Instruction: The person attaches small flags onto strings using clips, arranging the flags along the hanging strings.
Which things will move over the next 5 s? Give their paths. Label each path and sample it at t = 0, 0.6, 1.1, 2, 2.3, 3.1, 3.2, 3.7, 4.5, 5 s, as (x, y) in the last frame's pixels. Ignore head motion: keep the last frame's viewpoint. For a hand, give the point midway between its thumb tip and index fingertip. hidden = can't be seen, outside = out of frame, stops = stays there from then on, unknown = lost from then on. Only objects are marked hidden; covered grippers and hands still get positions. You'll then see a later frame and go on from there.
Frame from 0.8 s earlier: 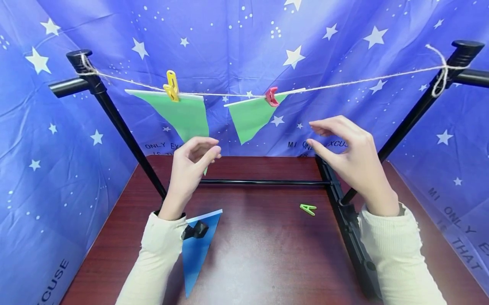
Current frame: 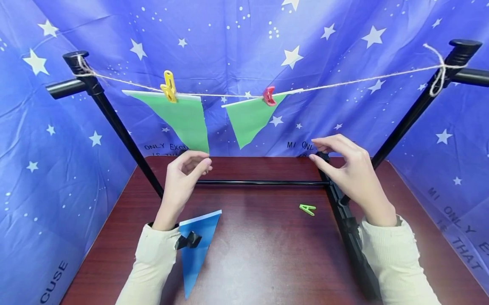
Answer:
left hand: (212, 159) (206, 170) (203, 179) (205, 197) (205, 204) (204, 213) (203, 214) (203, 218) (203, 221) (203, 223)
right hand: (315, 151) (316, 167) (316, 174) (316, 186) (317, 190) (313, 200) (313, 201) (311, 205) (313, 212) (314, 215)

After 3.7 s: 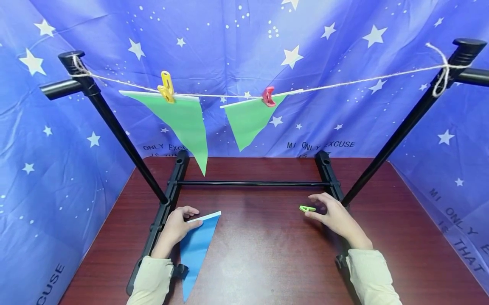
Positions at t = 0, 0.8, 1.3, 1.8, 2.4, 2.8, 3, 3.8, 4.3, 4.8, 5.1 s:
blue triangular flag: (196, 245) (197, 244) (197, 245) (197, 245) (205, 240) (208, 238) (208, 238) (209, 236) (215, 231) (221, 225) (228, 221)
lime green clip: (307, 208) (307, 209) (307, 210) (306, 207) (309, 204) (311, 201) (311, 201) (314, 196) (319, 192) (321, 189) (323, 188)
left hand: (202, 219) (202, 223) (202, 224) (202, 223) (204, 219) (207, 218) (208, 216) (213, 213) (221, 211) (227, 207) (231, 205)
right hand: (312, 206) (313, 213) (314, 217) (313, 213) (314, 205) (316, 200) (315, 199) (317, 194) (322, 192) (325, 190) (327, 189)

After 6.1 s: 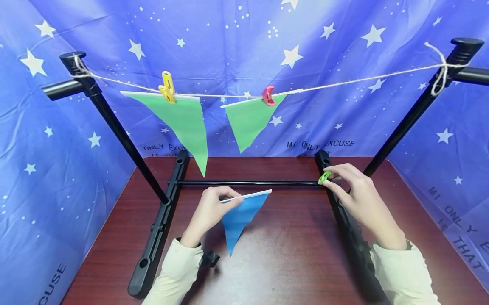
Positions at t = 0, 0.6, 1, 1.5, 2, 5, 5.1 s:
blue triangular flag: (241, 214) (252, 202) (263, 192) (271, 186) (281, 180) (340, 125) (340, 124)
lime green clip: (325, 177) (340, 170) (349, 160) (360, 148) (369, 135) hidden (376, 79)
left hand: (246, 200) (257, 189) (265, 184) (274, 177) (284, 168) (344, 107) (345, 105)
right hand: (329, 179) (345, 171) (355, 163) (369, 147) (380, 131) unknown

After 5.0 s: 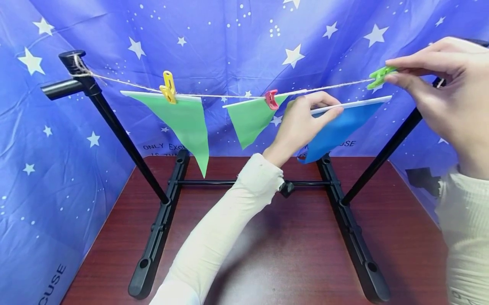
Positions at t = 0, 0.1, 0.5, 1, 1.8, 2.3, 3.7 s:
blue triangular flag: (341, 125) (341, 124) (342, 121) (345, 119) (344, 113) (345, 112) (338, 111)
lime green clip: hidden (379, 79) (374, 87) (370, 90) (375, 80) stops
left hand: (347, 107) (348, 106) (350, 101) (356, 96) (354, 99) (337, 118) unknown

